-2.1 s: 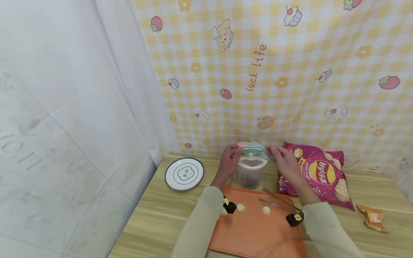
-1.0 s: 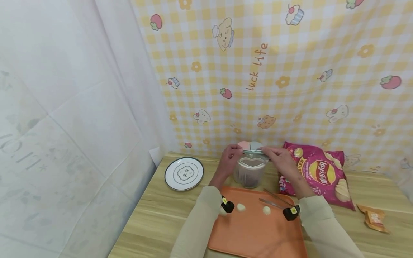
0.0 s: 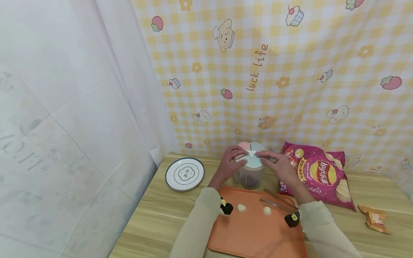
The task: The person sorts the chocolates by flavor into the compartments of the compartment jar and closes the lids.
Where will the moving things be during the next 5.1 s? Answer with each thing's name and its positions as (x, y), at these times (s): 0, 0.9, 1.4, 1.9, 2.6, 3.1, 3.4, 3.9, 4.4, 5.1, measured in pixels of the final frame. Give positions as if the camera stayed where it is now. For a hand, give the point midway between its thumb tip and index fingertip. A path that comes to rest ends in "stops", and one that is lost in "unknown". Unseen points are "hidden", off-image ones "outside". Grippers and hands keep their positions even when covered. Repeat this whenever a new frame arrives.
right hand: (257, 158) (257, 159) (260, 148) (262, 150) (262, 155) (266, 156) (266, 154) (264, 157) (257, 160) (257, 162)

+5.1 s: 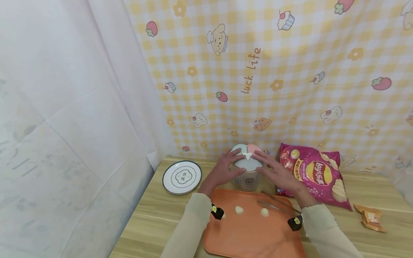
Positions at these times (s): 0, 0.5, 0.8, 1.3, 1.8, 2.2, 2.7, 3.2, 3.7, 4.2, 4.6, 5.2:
left hand: (244, 164) (245, 164) (244, 164) (244, 165) (244, 159) (242, 155) (241, 154) (239, 153) (237, 149) stops
right hand: (253, 163) (254, 163) (254, 164) (254, 164) (255, 159) (259, 156) (270, 169) (280, 197) (285, 211) stops

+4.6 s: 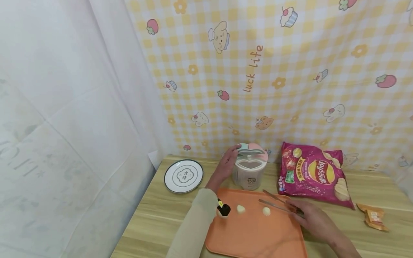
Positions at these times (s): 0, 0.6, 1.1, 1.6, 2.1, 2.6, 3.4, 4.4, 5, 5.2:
metal tongs: (283, 204) (286, 204) (275, 205) (263, 213) (251, 215) (244, 217) (244, 218) (244, 216) (264, 203) (269, 192)
white chocolate: (222, 216) (222, 216) (222, 216) (222, 216) (222, 216) (222, 216) (222, 216) (221, 215) (241, 194) (245, 182)
right hand: (286, 210) (289, 209) (280, 211) (266, 217) (253, 219) (246, 220) (244, 221) (248, 221) (267, 207) (273, 198)

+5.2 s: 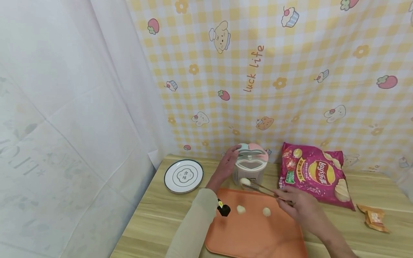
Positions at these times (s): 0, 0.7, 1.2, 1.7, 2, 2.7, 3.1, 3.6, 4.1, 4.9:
metal tongs: (269, 192) (270, 175) (268, 175) (268, 175) (269, 175) (268, 194) (265, 206) (262, 214) stops
white chocolate: (245, 182) (250, 163) (249, 163) hidden hidden hidden hidden hidden hidden hidden
right hand: (273, 198) (272, 180) (272, 180) (273, 180) (273, 181) (271, 198) (268, 209) (265, 217) stops

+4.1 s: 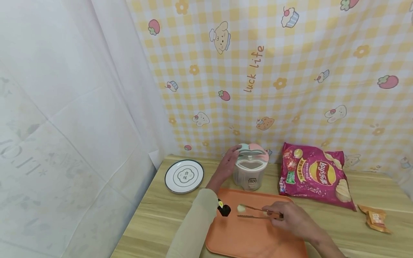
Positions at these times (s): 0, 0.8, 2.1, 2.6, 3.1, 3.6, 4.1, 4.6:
metal tongs: (263, 214) (262, 215) (262, 212) (268, 201) (273, 182) (274, 177) stops
white chocolate: (241, 209) (241, 209) (239, 208) (243, 194) (248, 172) (250, 164) (250, 165) hidden
right hand: (264, 217) (264, 218) (266, 215) (275, 205) (279, 187) (278, 182) stops

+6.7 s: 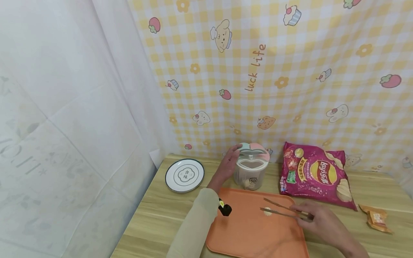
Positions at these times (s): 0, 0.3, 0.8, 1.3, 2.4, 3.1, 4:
metal tongs: (288, 211) (289, 213) (291, 216) (291, 216) (290, 215) (290, 210) (282, 179)
white chocolate: (268, 211) (268, 211) (268, 211) (268, 211) (266, 210) (265, 204) (259, 169)
right hand: (292, 216) (294, 218) (295, 220) (296, 222) (296, 220) (295, 215) (290, 185)

